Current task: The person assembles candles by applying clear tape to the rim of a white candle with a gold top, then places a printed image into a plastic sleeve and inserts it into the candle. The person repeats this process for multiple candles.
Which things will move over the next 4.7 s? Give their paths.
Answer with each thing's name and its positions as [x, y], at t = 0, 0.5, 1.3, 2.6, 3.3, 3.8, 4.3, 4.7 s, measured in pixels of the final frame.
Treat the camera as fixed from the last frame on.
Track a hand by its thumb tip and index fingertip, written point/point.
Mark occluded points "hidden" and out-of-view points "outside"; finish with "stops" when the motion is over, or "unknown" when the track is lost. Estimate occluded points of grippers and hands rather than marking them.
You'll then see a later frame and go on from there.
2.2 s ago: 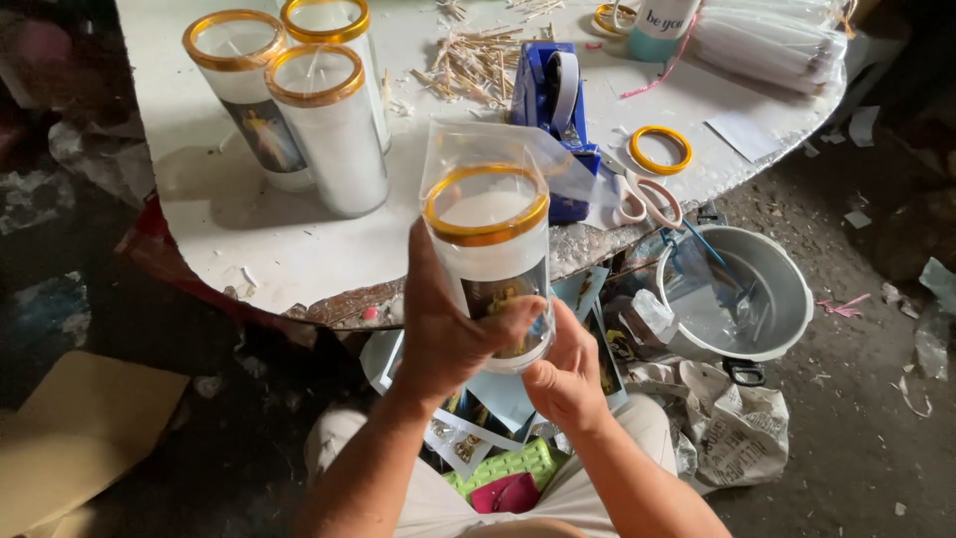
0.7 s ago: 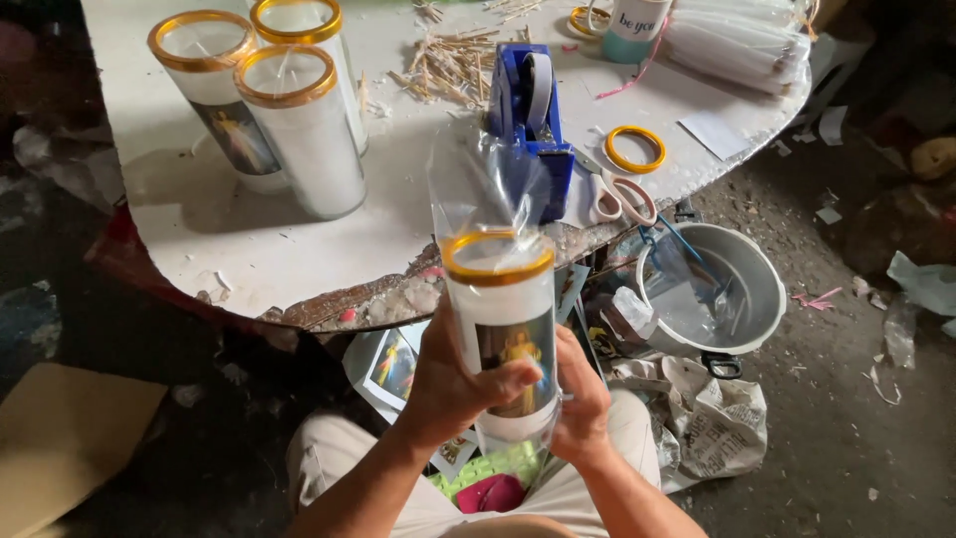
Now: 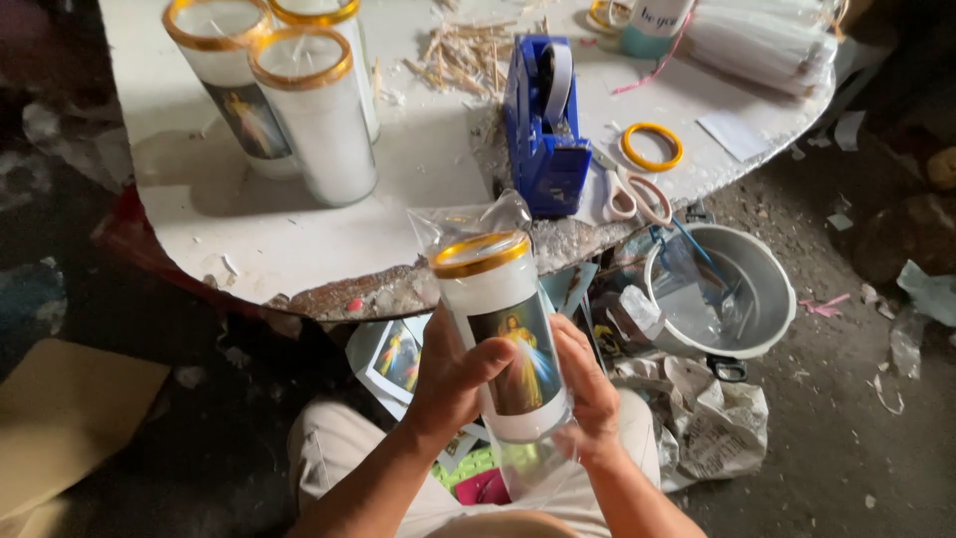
white glass candle with gold rim and picture: [503, 338] [490, 328] [442, 290] [594, 405] [645, 428] [653, 415] [650, 414] [655, 426]
clear plastic sleeve: [503, 338] [504, 349] [470, 315] [597, 441] [645, 428] [653, 415] [650, 414] [656, 426]
left hand: [509, 345]/[515, 300] [515, 375]/[509, 311] [448, 316]/[436, 250] [592, 387]/[609, 398] [659, 485]/[650, 398] [667, 464]/[656, 383] [673, 443]/[678, 404] [665, 430]/[660, 422]
right hand: [546, 424]/[555, 334] [558, 379]/[563, 342] [538, 376]/[539, 367] [600, 487]/[598, 467] [672, 402]/[665, 405] [652, 437]/[668, 382] [661, 408]/[657, 414] [656, 460]/[663, 412]

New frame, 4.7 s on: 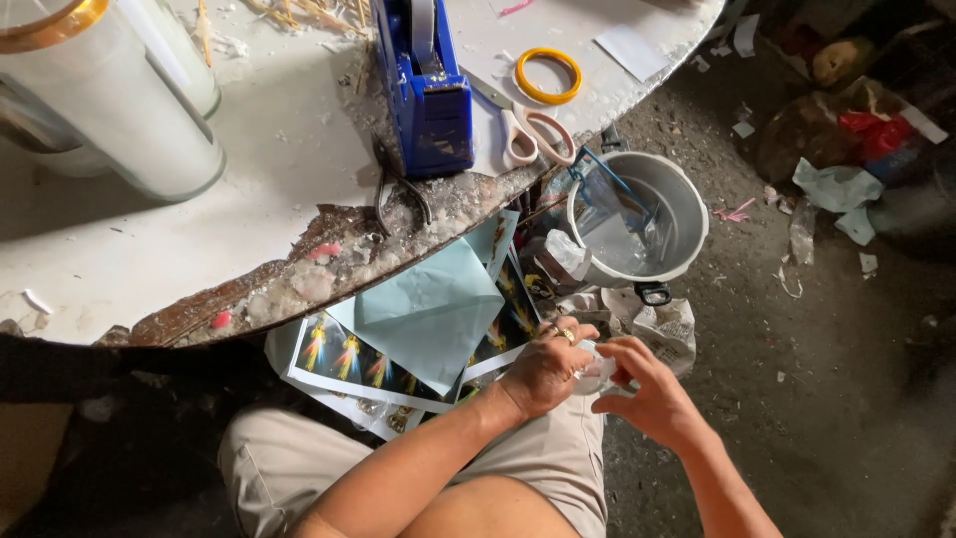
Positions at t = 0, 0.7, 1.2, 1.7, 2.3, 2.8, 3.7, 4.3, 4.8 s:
white glass candle with gold rim and picture: [589, 369] [573, 398] [429, 481] [391, 521] [404, 521] [407, 520] [464, 416] [463, 420] [448, 447]
clear plastic sleeve: [589, 369] [573, 398] [449, 479] [418, 516] [440, 512] [442, 509] [476, 410] [468, 411] [457, 435]
left hand: [598, 372]/[593, 365] [551, 394]/[568, 397] [444, 469]/[485, 410] [380, 520]/[470, 461] [429, 536]/[492, 487] [418, 518]/[498, 495] [481, 475]/[484, 376] [458, 471]/[472, 351] [438, 493]/[446, 364]
right hand: [592, 403]/[594, 355] [547, 401]/[562, 399] [483, 488]/[478, 492] outside [466, 509]/[462, 513] [465, 499]/[457, 508] [479, 383]/[478, 393] [465, 371]/[462, 381] [449, 390]/[451, 396]

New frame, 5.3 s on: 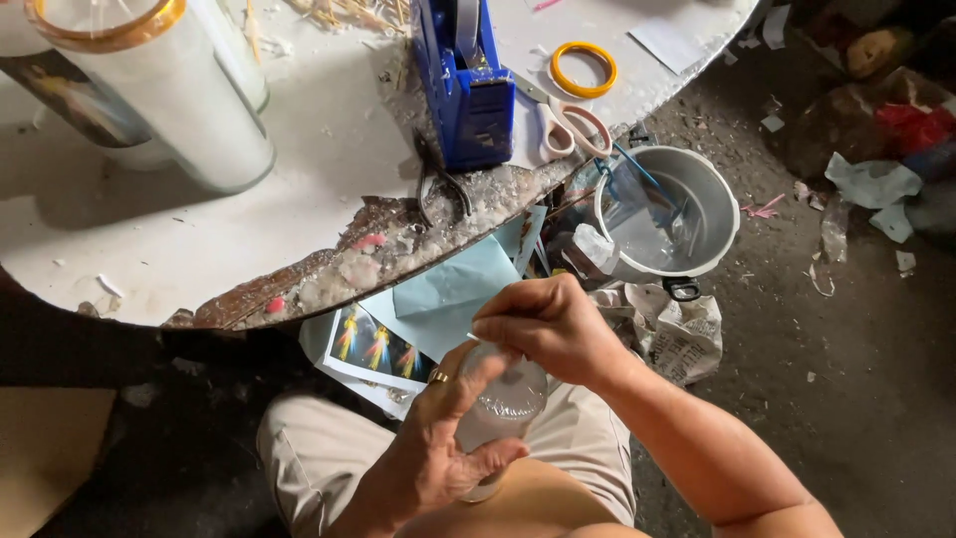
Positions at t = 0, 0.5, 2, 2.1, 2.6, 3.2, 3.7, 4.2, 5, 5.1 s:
white glass candle with gold rim and picture: [497, 411] [491, 429] [481, 433] [481, 438] [480, 444] [478, 431] [478, 429] [332, 316] [294, 145] [297, 136]
clear plastic sleeve: [500, 398] [495, 411] [487, 415] [487, 420] [488, 429] [481, 418] [479, 419] [327, 302] [290, 123] [296, 114]
pink-handled scissors: [563, 121] [563, 121] [563, 121] [563, 121] [563, 121] [563, 121] [563, 121] [563, 121] [555, 102] [562, 109]
left hand: [526, 449]/[505, 367] [522, 466]/[503, 396] [509, 491]/[483, 377] [492, 483]/[486, 377] [470, 418]/[499, 387] [505, 465]/[466, 378] [512, 483]/[464, 377] [404, 362]/[275, 274] [307, 137]/[198, 41] [315, 127]/[194, 33]
right hand: [475, 329]/[474, 331] [519, 141]/[513, 148] [511, 179]/[504, 187] [514, 222]/[517, 248] [482, 408]/[419, 377] [529, 382]/[526, 363] [514, 416]/[506, 387] [514, 333]/[510, 323] [565, 130]/[574, 111] [568, 147]/[576, 119]

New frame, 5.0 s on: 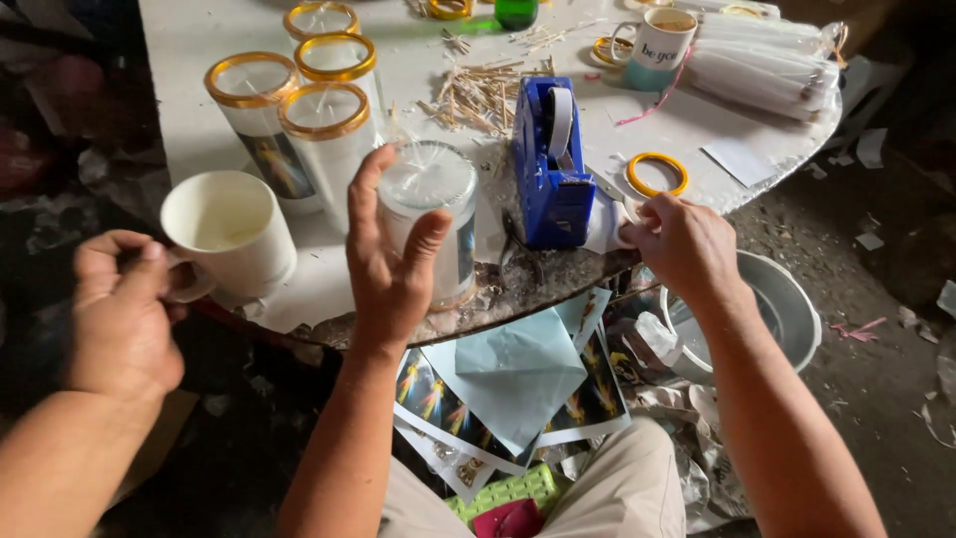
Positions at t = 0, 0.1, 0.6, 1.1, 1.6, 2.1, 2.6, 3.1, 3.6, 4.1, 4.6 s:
white glass candle with gold rim and picture: [433, 221] [437, 216] [433, 230] [433, 230] [433, 230] [433, 230] [433, 230] [433, 230] [448, 207] [457, 201] [460, 198]
clear plastic sleeve: [430, 206] [436, 201] [436, 203] [440, 215] [436, 215] [435, 213] [435, 213] [428, 209] [451, 195] [458, 189] [462, 188]
pink-handled scissors: [624, 209] [630, 215] [656, 171] [504, 187] [487, 181] [484, 179] [486, 174] [632, 177] [618, 225] stops
left hand: [442, 216]/[384, 150] [448, 211]/[385, 146] [392, 158]/[405, 139] [445, 129]/[458, 128] [435, 122]/[449, 123] [431, 122]/[447, 123] [435, 121]/[451, 122] [434, 243]/[395, 133] [490, 209]/[444, 157] [502, 203]/[452, 162] [516, 197]/[456, 162]
right hand: [634, 229]/[643, 214] [635, 243]/[645, 220] [673, 244]/[670, 177] [567, 230]/[525, 183] [564, 213]/[509, 171] [555, 219]/[505, 169] [548, 194]/[503, 171] [644, 193]/[645, 165] [625, 217]/[610, 211] [567, 159]/[580, 131] [584, 216]/[592, 175]

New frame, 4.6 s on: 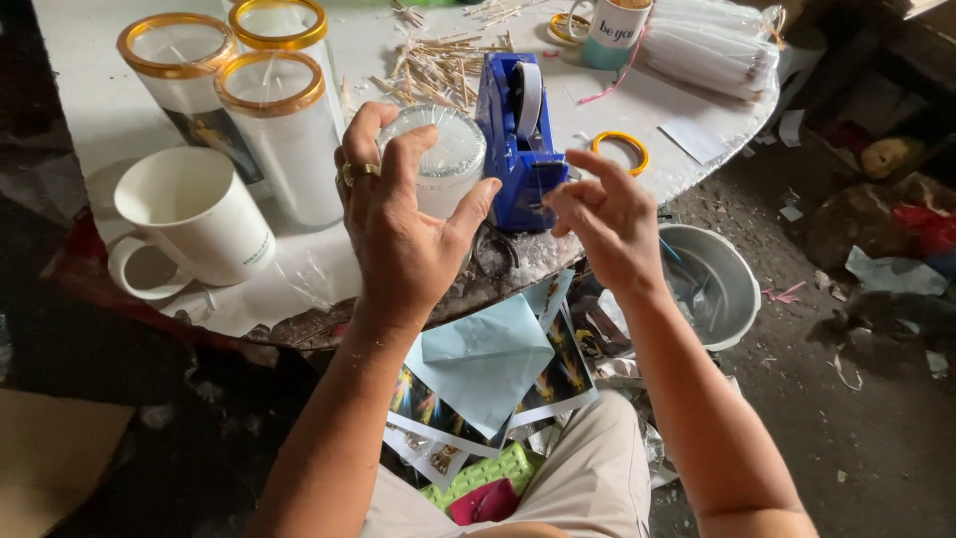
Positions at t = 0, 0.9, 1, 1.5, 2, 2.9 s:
white glass candle with gold rim and picture: [438, 182] [420, 196] [421, 190] [427, 185] stops
clear plastic sleeve: [438, 172] [422, 185] [423, 179] [430, 174] stops
strip of clear tape: [550, 179] [430, 124] [425, 118] [418, 116] [426, 123] [433, 126]
left hand: [493, 180]/[431, 143] [465, 201]/[423, 140] [463, 194]/[424, 136] [426, 143]/[431, 137] [413, 148]/[385, 104] [406, 160]/[388, 114]
right hand: [559, 199]/[564, 157] [462, 109]/[442, 58] [452, 96]/[451, 19] [419, 86]/[441, 24] [416, 94]/[445, 55] [500, 134]/[452, 141]

